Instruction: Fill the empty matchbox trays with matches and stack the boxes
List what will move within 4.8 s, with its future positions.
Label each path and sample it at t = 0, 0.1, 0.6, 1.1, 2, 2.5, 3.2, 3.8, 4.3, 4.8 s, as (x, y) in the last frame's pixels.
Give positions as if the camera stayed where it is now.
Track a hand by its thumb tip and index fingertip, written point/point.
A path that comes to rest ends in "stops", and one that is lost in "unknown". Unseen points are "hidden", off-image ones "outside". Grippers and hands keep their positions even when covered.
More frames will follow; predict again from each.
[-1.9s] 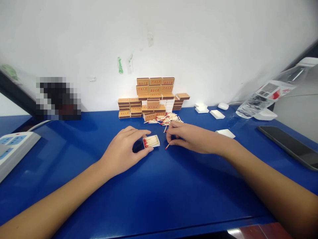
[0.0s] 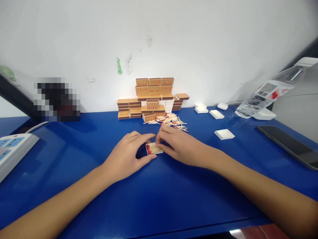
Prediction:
red-tipped match: hidden hidden (169, 133) (159, 143) hidden hidden hidden (152, 145) (154, 145) (154, 147)
right hand: (159, 143)/(159, 146) (168, 132)/(168, 135) (170, 132)/(174, 134) (165, 139)/(167, 144) unknown

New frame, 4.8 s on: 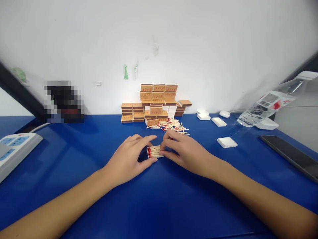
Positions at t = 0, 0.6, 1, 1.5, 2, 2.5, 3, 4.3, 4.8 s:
red-tipped match: hidden hidden (181, 133) (172, 136) (166, 137) (159, 153) hidden hidden hidden
red-tipped match: hidden hidden hidden hidden hidden hidden (184, 132) (163, 144) (160, 146)
left hand: (156, 157)/(160, 137) (158, 159)/(161, 139) (160, 164)/(162, 142) (159, 162)/(161, 144) (155, 162)/(160, 141) (155, 159)/(161, 139) (158, 160)/(161, 152) (157, 161)/(160, 142) (156, 159)/(159, 137)
right hand: (163, 150)/(162, 151) (163, 152)/(161, 153) (182, 130)/(183, 132) (171, 136)/(174, 136) (170, 138)/(172, 141) (164, 153)/(161, 156) (188, 133)/(191, 135) (166, 146)/(157, 141) (160, 145)/(162, 146)

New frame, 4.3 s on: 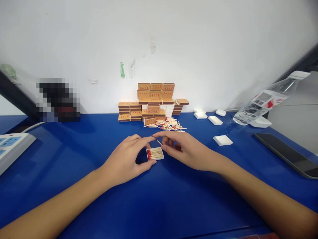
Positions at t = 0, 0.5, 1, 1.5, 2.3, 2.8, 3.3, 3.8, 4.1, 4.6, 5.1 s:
white matchbox tray: (155, 154) (155, 154) (154, 153) (155, 153) (154, 151) (154, 151) (153, 150) (154, 149) (158, 145) (162, 136) (161, 135)
orange matchbox sleeve: (182, 102) (182, 102) (182, 102) (182, 102) (182, 102) (182, 102) (187, 101) (146, 133) (144, 134) (146, 137) (146, 137)
red-tipped match: (160, 143) (157, 145) (155, 151) hidden hidden hidden hidden hidden hidden hidden hidden
left hand: (154, 160)/(157, 141) (153, 159)/(156, 137) (153, 158)/(155, 136) (153, 159)/(156, 137) (153, 156)/(153, 137) (156, 160)/(153, 136) (154, 154)/(150, 132) (147, 142)/(146, 130) (143, 140)/(141, 128) (143, 141)/(144, 129) (144, 142)/(144, 131)
right hand: (163, 146)/(154, 141) (157, 144)/(159, 146) (158, 149)/(156, 151) (160, 150)/(156, 152) (192, 105)/(192, 112) (186, 100)/(187, 105) (187, 99)/(191, 107) (158, 149)/(159, 138) (163, 150)/(162, 143) (166, 141)/(164, 134) (165, 140)/(164, 133)

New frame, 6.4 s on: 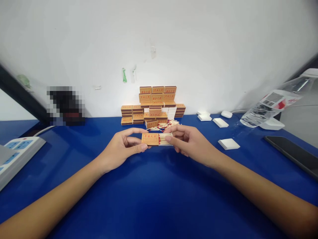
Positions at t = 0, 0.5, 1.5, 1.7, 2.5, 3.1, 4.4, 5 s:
orange matchbox sleeve: (150, 139) (153, 142) (149, 137) (145, 131) (127, 118) stops
white matchbox tray: (229, 144) (229, 144) (229, 144) (229, 144) (229, 144) (229, 144) (161, 155) (162, 157)
left hand: (149, 146)/(147, 133) (152, 149)/(149, 136) (151, 143)/(147, 131) (143, 136)/(141, 124) (129, 121)/(123, 114) (129, 127)/(125, 116) (158, 163)/(157, 152) (156, 165)/(159, 158)
right hand: (164, 139)/(165, 136) (160, 140)/(159, 141) (162, 148)/(152, 131) (162, 141)/(152, 129) (166, 136)/(160, 142) (195, 119)/(195, 122) (186, 137)/(188, 133) (182, 139)/(188, 143)

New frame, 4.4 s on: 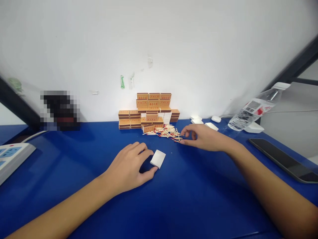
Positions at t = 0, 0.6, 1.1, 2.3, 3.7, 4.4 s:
a few red-tipped matches: (177, 140) (176, 143) (160, 162) (159, 163) (159, 163) hidden
red-tipped match: hidden hidden hidden (173, 141) (164, 151) (158, 163)
left hand: (156, 167)/(154, 156) (154, 169)/(157, 162) (155, 168)/(160, 149) stops
right hand: (181, 141)/(183, 137) (178, 143)/(183, 147) (166, 160)/(168, 163) (175, 143)/(179, 146) (169, 150)/(172, 154) (159, 166)/(159, 169)

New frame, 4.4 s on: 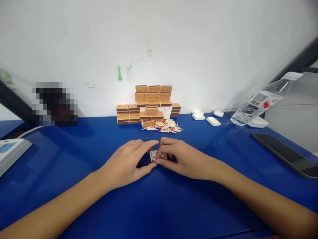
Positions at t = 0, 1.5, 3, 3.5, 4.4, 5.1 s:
small bunch of red-tipped matches: hidden hidden (177, 132) (176, 132) (177, 134) (159, 156)
left hand: (154, 162)/(159, 143) (156, 167)/(159, 157) (155, 164)/(157, 162) (156, 165)/(158, 158) (156, 164)/(160, 151) (155, 162)/(160, 140)
right hand: (158, 161)/(158, 165) (178, 133)/(178, 132) (186, 126)/(182, 129) (179, 134)/(181, 130) (178, 136)/(182, 138) (163, 152)/(164, 154)

